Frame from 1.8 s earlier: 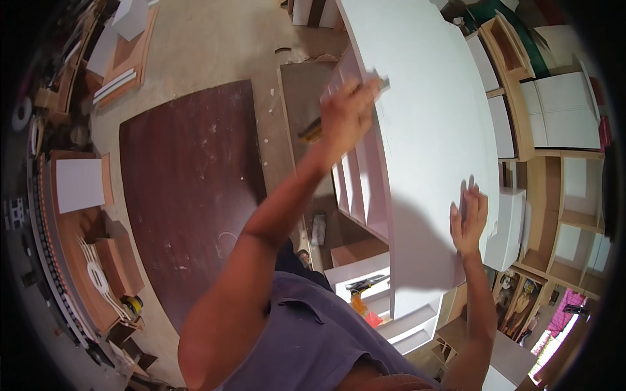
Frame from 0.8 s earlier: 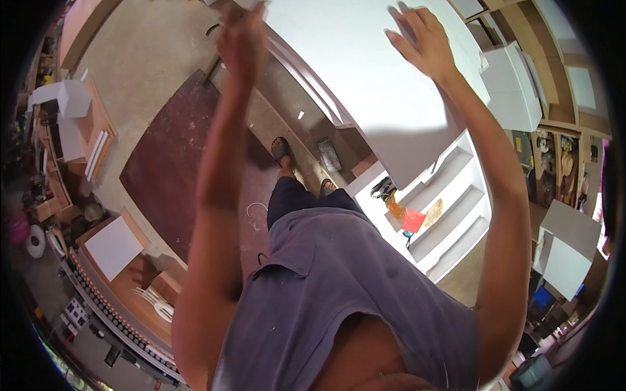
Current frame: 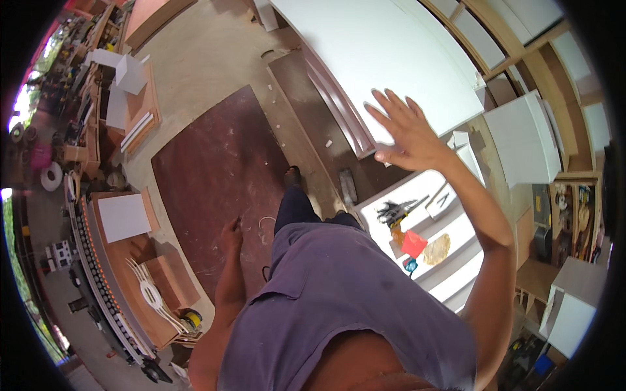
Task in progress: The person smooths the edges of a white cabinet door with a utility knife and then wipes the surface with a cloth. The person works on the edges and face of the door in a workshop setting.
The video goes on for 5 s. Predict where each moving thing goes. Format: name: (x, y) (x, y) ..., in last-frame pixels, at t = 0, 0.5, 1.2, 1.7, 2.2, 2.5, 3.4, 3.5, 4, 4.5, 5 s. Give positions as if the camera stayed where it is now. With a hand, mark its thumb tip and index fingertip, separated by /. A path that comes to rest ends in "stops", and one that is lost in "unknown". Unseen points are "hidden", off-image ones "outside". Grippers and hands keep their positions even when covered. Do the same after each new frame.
yellow utility knife: (261, 181) (233, 150) (212, 125) (316, 167) (404, 200) (418, 191) stops
metal file with black and yellow handle: (407, 212) (407, 212) (407, 212) (407, 212) (407, 212) (430, 215) (225, 159) (222, 160) (270, 164) (351, 168) (337, 155)
left hand: (238, 224)/(236, 218) (232, 186)/(232, 183) (232, 118)/(229, 121) (347, 184)/(345, 180) (428, 193)/(429, 190) (402, 214)/(408, 200) (220, 163)/(215, 164) (216, 165)/(212, 166) (259, 170)/(254, 170) (301, 159)/(334, 157) (290, 160)/(327, 162)
right hand: (376, 158)/(372, 106) (286, 14)/outside (305, 61)/(315, 29) (320, 234)/(316, 239) (289, 261)/(280, 248) (292, 258)/(282, 249) (355, 150)/(383, 153) (370, 158)/(392, 160) (377, 149)/(371, 147) (420, 143)/(432, 126) (412, 126)/(413, 114)

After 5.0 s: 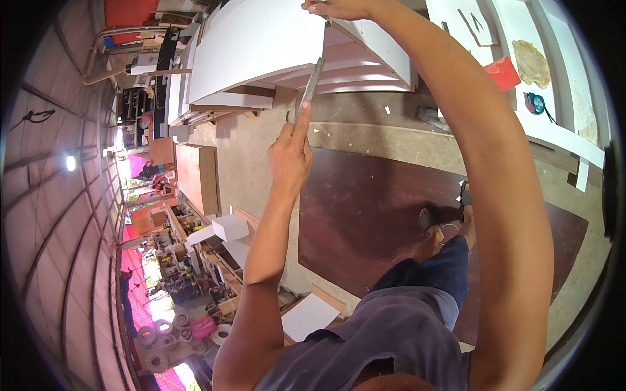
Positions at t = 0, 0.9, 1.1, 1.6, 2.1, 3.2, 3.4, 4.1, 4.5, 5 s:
metal file with black and yellow handle: (309, 90) (321, 52) (329, 43) (322, 60) (322, 51) (332, 43) (320, 51) (336, 41) (321, 47) (321, 44)
left hand: (300, 137)/(306, 102) (307, 102)/(320, 65) (311, 95)/(326, 56) (308, 106)/(320, 71) (306, 102)/(319, 66) (311, 97)/(325, 60) (309, 98)/(320, 63) (316, 94)/(328, 57) (304, 97)/(318, 62) (306, 98)/(319, 59)
right hand: (312, 11)/(308, 8) outside/(306, 6) outside/(305, 8) (312, 3)/(307, 5) stops

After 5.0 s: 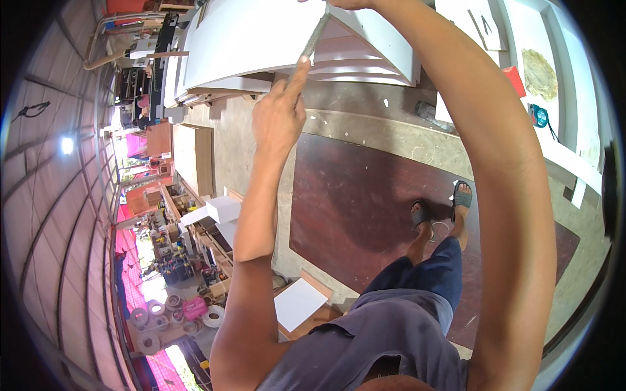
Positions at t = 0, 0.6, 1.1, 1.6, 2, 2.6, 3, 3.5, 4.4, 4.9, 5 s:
white cabinet door panel: (251, 37) (251, 37) (251, 37) (251, 37) (251, 37) (251, 37) (236, 33) (229, 37) (107, 152) (174, 38) (199, 34)
metal file with black and yellow handle: (312, 44) (364, 147) (343, 275) (388, 120) (460, 54) (472, 56) stops
left hand: (295, 98)/(310, 59) (344, 168)/(358, 150) (343, 277)/(347, 268) (395, 137)/(395, 133) (465, 71)/(461, 57) (298, 129)/(303, 134) (207, 74)/(223, 70) (207, 75)/(214, 67) (122, 197)/(117, 194) (138, 123)/(108, 100) (164, 99)/(147, 74)
right hand: outside/(304, 2) (307, 19)/(301, 5) (329, 67)/(306, 17) (332, 71)/(305, 17) (401, 88)/(406, 67) (398, 43)/(381, 53) (334, 38)/(360, 21) (288, 65)/(321, 35) (199, 132)/(188, 91) (137, 56)/(138, 85) (169, 42)/(161, 69)

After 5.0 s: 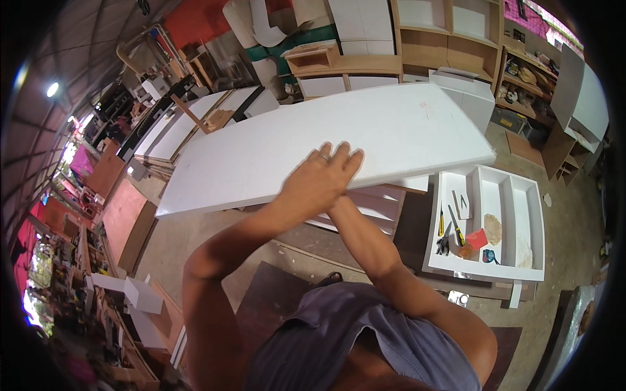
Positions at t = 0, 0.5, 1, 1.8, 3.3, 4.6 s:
white cabinet door panel: (328, 142) (318, 148) (316, 148) (311, 164) (337, 168) (337, 168)
wooden block edge trimmer with blade: (461, 204) (461, 204) (461, 204) (461, 204) (461, 204) (312, 156)
left hand: (337, 182)/(358, 154) (330, 168)/(343, 153) (329, 163)/(339, 150) (220, 168)/(221, 174) (291, 262)/(293, 270) (311, 151)/(310, 145)
right hand: (330, 132)/(282, 140) (331, 146)/(301, 144) (327, 146)/(305, 142) (446, 182)/(454, 179) (440, 215)/(441, 217) (353, 147)/(349, 143)

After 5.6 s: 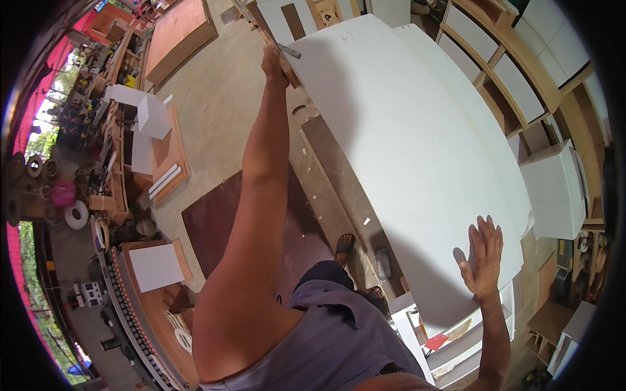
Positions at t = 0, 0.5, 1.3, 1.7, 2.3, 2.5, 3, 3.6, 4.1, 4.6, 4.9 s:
metal file with black and yellow handle: (443, 309) (443, 309) (443, 309) (443, 309) (443, 309) (443, 309) (443, 309) (443, 309) (455, 298) (397, 343) (360, 348)
wooden block edge trimmer with blade: (282, 59) (300, 87) (385, 253) (404, 297) (409, 333) (333, 333) (352, 325) (463, 284) stops
left hand: (269, 45)/(281, 45) (290, 71)/(299, 69) (393, 270)/(400, 256) (412, 323)/(415, 311) (413, 345)/(410, 328) (324, 337)/(340, 325) (353, 328)/(355, 317) (464, 284)/(466, 275) (440, 301)/(446, 285) (374, 343)/(375, 334) (350, 343)/(352, 336)
right hand: (460, 260)/(475, 227) (463, 253)/(475, 225) (463, 235)/(471, 219) (462, 234)/(470, 214) (464, 234)/(470, 213) (489, 250)/(483, 236) (381, 352)/(383, 346) (360, 376)/(363, 377) (338, 380)/(337, 379) (456, 344)/(463, 340) (425, 332)/(443, 311)

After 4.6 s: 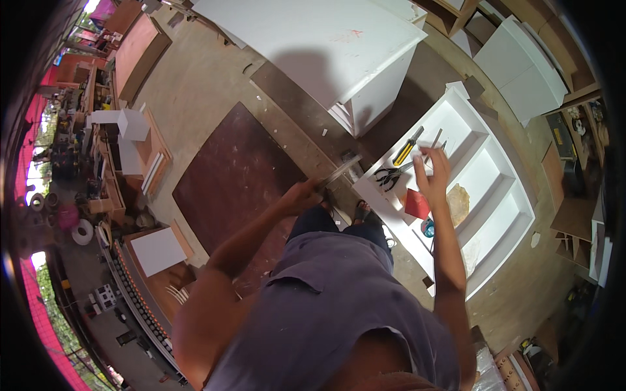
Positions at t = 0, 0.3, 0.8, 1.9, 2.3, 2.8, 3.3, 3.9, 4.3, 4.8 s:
metal file with black and yellow handle: (335, 174) (275, 171) (307, 125) (301, 95) (317, 86) (320, 71) (311, 110) (299, 73) (305, 92) (290, 78)
left hand: (321, 197)/(320, 188) (281, 189)/(285, 184) (300, 153)/(310, 128) (302, 131)/(307, 106) (311, 130)/(317, 103) (318, 113)/(324, 88) (301, 143)/(311, 119) (304, 108)/(310, 85) (308, 128)/(316, 106) (294, 109)/(300, 90)
right hand: (414, 156)/(421, 149) (327, 113)/(326, 77) (360, 28)/(365, 24) (352, 23)/(367, 16) (355, 12)/(355, 4) stops

